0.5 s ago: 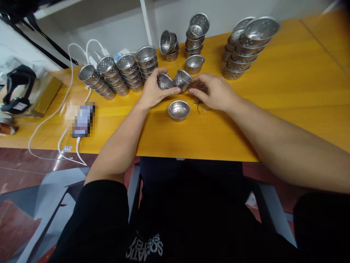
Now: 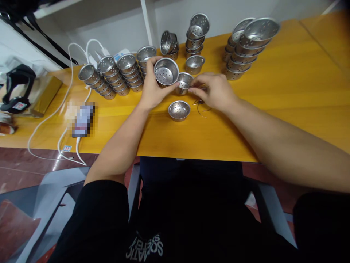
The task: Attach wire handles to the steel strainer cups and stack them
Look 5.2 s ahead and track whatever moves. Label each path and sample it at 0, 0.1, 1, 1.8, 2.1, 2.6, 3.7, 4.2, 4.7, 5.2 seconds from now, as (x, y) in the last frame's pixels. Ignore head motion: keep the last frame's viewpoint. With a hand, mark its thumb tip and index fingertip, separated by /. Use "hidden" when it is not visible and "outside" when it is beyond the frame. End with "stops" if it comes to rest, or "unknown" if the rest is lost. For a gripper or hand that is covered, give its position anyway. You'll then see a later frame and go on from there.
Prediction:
perforated steel strainer cup: (184, 83) (183, 86) hidden hidden hidden (180, 91) stops
perforated steel strainer cup: (166, 72) (170, 74) (180, 85) (181, 85) (179, 84) (175, 78) (179, 83) stops
left hand: (181, 82)/(165, 57) (184, 81)/(169, 56) (188, 101)/(185, 74) (187, 106)/(187, 76) (185, 102)/(182, 73) (178, 92)/(173, 73) (182, 96)/(178, 79) (184, 97)/(182, 82) (182, 100)/(183, 76) (179, 101)/(183, 76)
right hand: (185, 90)/(185, 89) (184, 93)/(183, 92) (187, 97)/(174, 90) (186, 96)/(181, 92) (186, 99)/(181, 94) (194, 94)/(197, 90) (184, 96)/(179, 84) (185, 93)/(177, 84) (181, 100)/(171, 88) (179, 103)/(172, 89)

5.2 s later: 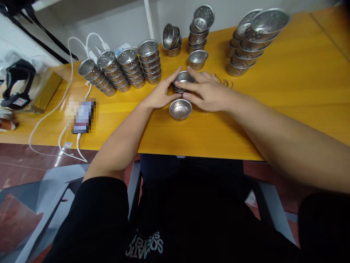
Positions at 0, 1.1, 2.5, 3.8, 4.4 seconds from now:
perforated steel strainer cup: (180, 109) (188, 73) (190, 76) (171, 60) (181, 68)
left hand: (181, 98)/(184, 72) (169, 77)/(180, 59) (185, 96)/(189, 60) (174, 78)/(165, 43) (177, 76)/(169, 49)
right hand: (180, 100)/(173, 85) (188, 94)/(185, 89) (191, 90)/(187, 76) (198, 77)/(200, 75) (188, 92)/(182, 65)

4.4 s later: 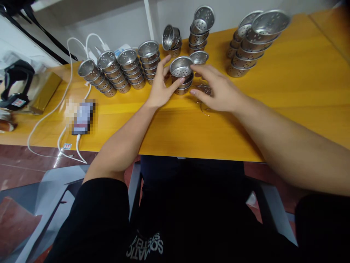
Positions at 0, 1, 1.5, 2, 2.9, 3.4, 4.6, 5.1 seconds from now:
perforated steel strainer cup: (181, 69) (182, 70) (182, 67) (184, 79) stops
perforated steel strainer cup: (199, 58) (199, 58) (198, 60) (202, 58) (217, 47) (188, 72) (193, 69) (183, 61)
left hand: (177, 77)/(169, 50) (176, 83)/(172, 57) (183, 85)/(179, 58) unknown
right hand: (189, 93)/(183, 66) (191, 90)/(187, 66) (200, 80)/(201, 60) (197, 81)/(197, 61) (201, 61)/(198, 68) (183, 94)/(179, 77) (193, 82)/(199, 81) (199, 78)/(202, 73)

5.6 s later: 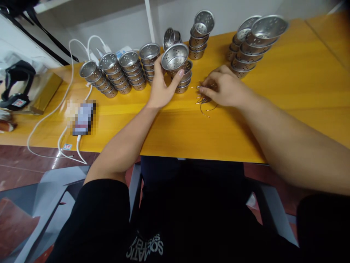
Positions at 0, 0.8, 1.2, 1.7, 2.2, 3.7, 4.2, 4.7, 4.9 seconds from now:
perforated steel strainer cup: (175, 59) (183, 67) (184, 66) (184, 66) (185, 67) (185, 60) stops
perforated steel strainer cup: (247, 28) (247, 28) (247, 28) (247, 28) (247, 28) (247, 28) (248, 35) (244, 37) (240, 42)
tall stack of steel strainer cups: (255, 47) (255, 47) (255, 47) (255, 47) (255, 47) hidden (279, 35) stops
short stack of steel strainer cups: (232, 51) (232, 51) (232, 51) (232, 51) (232, 51) (232, 51) (233, 53) (229, 56) (225, 60)
left hand: (178, 76)/(167, 44) (182, 77)/(180, 54) (177, 72)/(179, 48) (177, 73)/(181, 50) (179, 72)/(181, 53) (178, 85)/(175, 65) (181, 83)/(175, 63) stops
right hand: (195, 90)/(198, 86) (185, 96)/(182, 64) (184, 96)/(179, 70) (186, 97)/(181, 66) (187, 89)/(190, 55) unknown

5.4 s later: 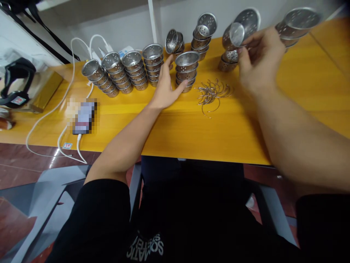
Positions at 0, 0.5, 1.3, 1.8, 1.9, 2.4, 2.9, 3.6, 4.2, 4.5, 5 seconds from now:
perforated steel strainer cup: (242, 28) (195, 67) (194, 72) (193, 76) (194, 76) (188, 68) (173, 55) (179, 60) (186, 63) stops
left hand: (186, 82)/(173, 51) (191, 87)/(195, 50) (193, 90)/(198, 54) (192, 92)/(199, 60) (193, 92)/(200, 59) (188, 83)/(185, 45) (178, 69)/(168, 41) (178, 72)/(170, 40) (181, 75)/(173, 44) (176, 70)/(173, 39) (180, 66)/(177, 35)
right hand: (234, 54)/(236, 46) (192, 96)/(189, 80) (201, 86)/(198, 57) (196, 98)/(197, 84) (195, 98)/(198, 85) (203, 79)/(210, 72) (196, 88)/(199, 62) (190, 96)/(192, 55) (187, 98)/(190, 53) (188, 96)/(187, 58) (187, 96)/(190, 55)

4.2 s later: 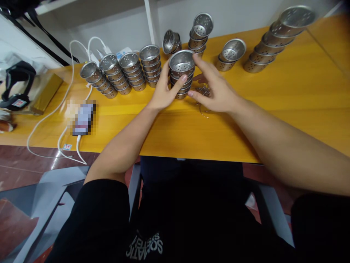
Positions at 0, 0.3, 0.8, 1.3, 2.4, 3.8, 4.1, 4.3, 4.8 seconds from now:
perforated steel strainer cup: (181, 96) (181, 96) (181, 96) (181, 94) (171, 80) stops
perforated steel strainer cup: (182, 91) (182, 91) (182, 91) (182, 89) (171, 75) stops
perforated steel strainer cup: (183, 85) (183, 85) (183, 85) (184, 84) (171, 70) stops
perforated steel strainer cup: (182, 79) (182, 79) (182, 79) (184, 77) (171, 63) stops
perforated steel strainer cup: (182, 64) (183, 63) (183, 62) (184, 63) (171, 50) stops
small bunch of nested steel strainer cups: (172, 42) (172, 42) (172, 42) (172, 42) (172, 42) (168, 36) (176, 40) (182, 42) (207, 59)
left hand: (178, 76)/(170, 45) (173, 71)/(170, 41) (177, 67)/(173, 36) (175, 72)/(168, 35) (183, 95)/(186, 87) (182, 104)/(185, 92) stops
right hand: (184, 98)/(186, 54) (185, 96)/(184, 59) (184, 97)/(186, 56) (182, 99)/(189, 59) (198, 79)/(199, 78) (177, 67)/(175, 59) unknown

